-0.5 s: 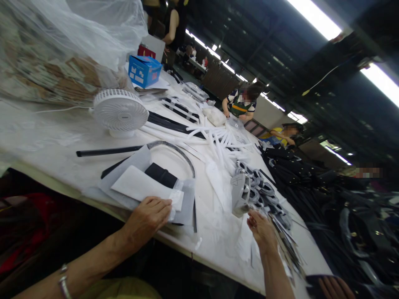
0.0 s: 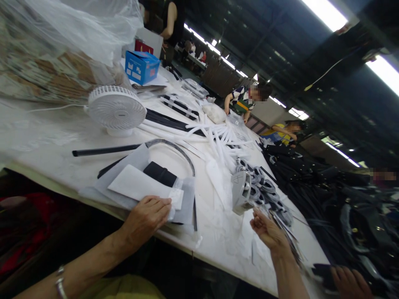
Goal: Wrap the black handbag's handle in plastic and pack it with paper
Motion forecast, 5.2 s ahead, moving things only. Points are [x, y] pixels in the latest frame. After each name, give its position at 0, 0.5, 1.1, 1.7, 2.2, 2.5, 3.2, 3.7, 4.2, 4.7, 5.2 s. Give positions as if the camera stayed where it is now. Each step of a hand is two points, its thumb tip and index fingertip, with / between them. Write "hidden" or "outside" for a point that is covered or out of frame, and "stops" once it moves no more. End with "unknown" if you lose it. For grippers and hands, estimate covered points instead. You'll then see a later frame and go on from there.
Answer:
black handbag in white wrapping: [150, 185] [150, 186] [149, 187] [153, 187] [154, 186] [153, 187] [161, 188] [160, 189] stops
strip of clear tape: [251, 211] [219, 206] [171, 197] [181, 183] [180, 186] [178, 189] [181, 182] hidden hidden hidden hidden
left hand: [166, 209]/[174, 209] [167, 211]/[172, 210] [168, 212]/[170, 212] [168, 212]/[170, 213] [169, 212]/[170, 211] [168, 213]/[171, 207] [145, 201]/[151, 188] [130, 210]/[140, 188] [114, 203]/[120, 205] [110, 240]/[120, 209] [122, 224]/[125, 203]

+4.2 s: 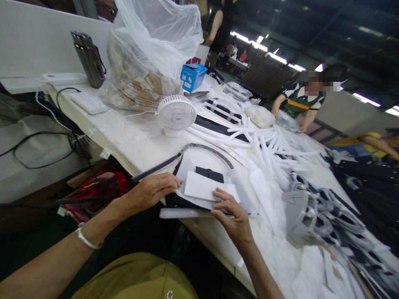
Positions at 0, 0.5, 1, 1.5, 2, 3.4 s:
left hand: [174, 192]/[177, 196] [168, 223]/[175, 198] [174, 212]/[179, 194] [173, 200]/[176, 197] [175, 213]/[188, 208] [193, 192]/[199, 181]
right hand: [215, 208]/[215, 210] [190, 219]/[193, 194] [191, 214]/[191, 191] [193, 206]/[188, 193] [195, 208]/[188, 196] [193, 200]/[194, 184]

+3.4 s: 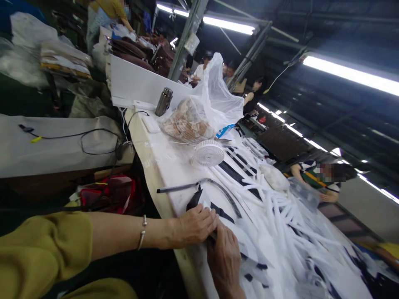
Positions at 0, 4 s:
black handbag in white wrapping: [223, 229] [216, 219]
left hand: [213, 226]/[220, 218] [195, 216]/[204, 216]
right hand: [210, 235]/[214, 219] [234, 225]/[230, 222]

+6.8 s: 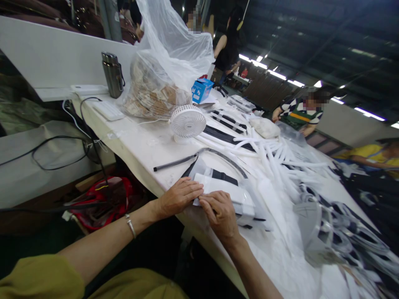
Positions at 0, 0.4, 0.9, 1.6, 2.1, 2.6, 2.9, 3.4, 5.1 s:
strip of clear tape: [205, 185] [204, 185] [205, 183] [205, 183] [204, 181] [204, 182] [203, 179] stops
left hand: [196, 197]/[204, 193] [196, 205]/[204, 194] [197, 198]/[200, 200] [196, 198]/[200, 200] [203, 195]/[200, 199] [199, 188]/[205, 188] [202, 194]/[209, 192] stops
right hand: [203, 202]/[199, 200] [203, 200]/[199, 203] [198, 232]/[189, 226] [208, 212]/[199, 211] [206, 185]/[207, 191] [205, 181]/[210, 184] [205, 178]/[210, 180] [292, 191]/[290, 193] [313, 249]/[316, 250]

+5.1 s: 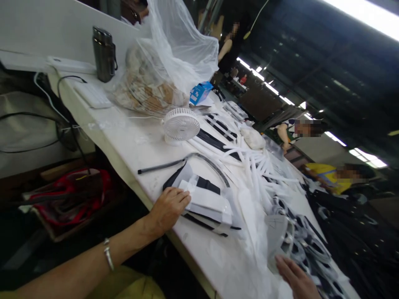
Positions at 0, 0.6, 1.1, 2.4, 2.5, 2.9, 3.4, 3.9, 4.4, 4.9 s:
black handbag in white wrapping: [204, 200] [199, 198] [203, 198] [209, 207] [211, 206] [215, 209] [209, 208] stops
strip of clear tape: [275, 257] [186, 185] [194, 179] hidden hidden hidden hidden hidden hidden hidden
left hand: [183, 203]/[192, 199] [186, 206]/[191, 200] [186, 204]/[192, 200] [194, 199]/[203, 189] [197, 198]/[203, 187] [205, 216]/[212, 196] [202, 216]/[215, 215] [203, 216]/[218, 215] [208, 240]/[224, 217] [210, 235]/[223, 218]
right hand: [276, 260]/[277, 261] [190, 188]/[193, 184] [193, 173]/[197, 160] [200, 227]/[217, 209] [212, 225]/[223, 206] [245, 288]/[252, 268] [240, 287]/[250, 264] [324, 289]/[304, 276] unknown

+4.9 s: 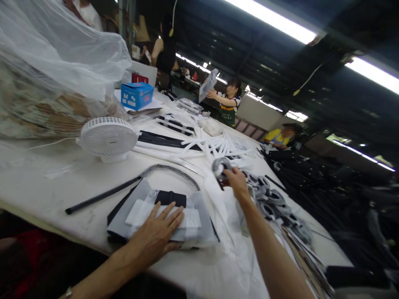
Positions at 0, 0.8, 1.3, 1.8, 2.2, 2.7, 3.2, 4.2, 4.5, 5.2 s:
coiled strap in plastic wrap: [221, 169] [175, 178] [175, 178] [175, 178] [175, 178] [175, 178] [175, 178] [170, 183] [165, 180] [165, 177]
small white paper strip: hidden hidden [273, 250] [283, 234] [222, 248] [188, 222] [194, 227] [161, 168] [163, 168] [167, 167]
left hand: [175, 241]/[185, 217] [177, 237]/[185, 216] [172, 232]/[184, 216] [174, 234]/[184, 215] [207, 254]/[211, 245] [185, 248]/[184, 244] [183, 252]/[186, 250] [153, 171]/[158, 169] [155, 169]/[158, 168] [162, 172]/[161, 168]

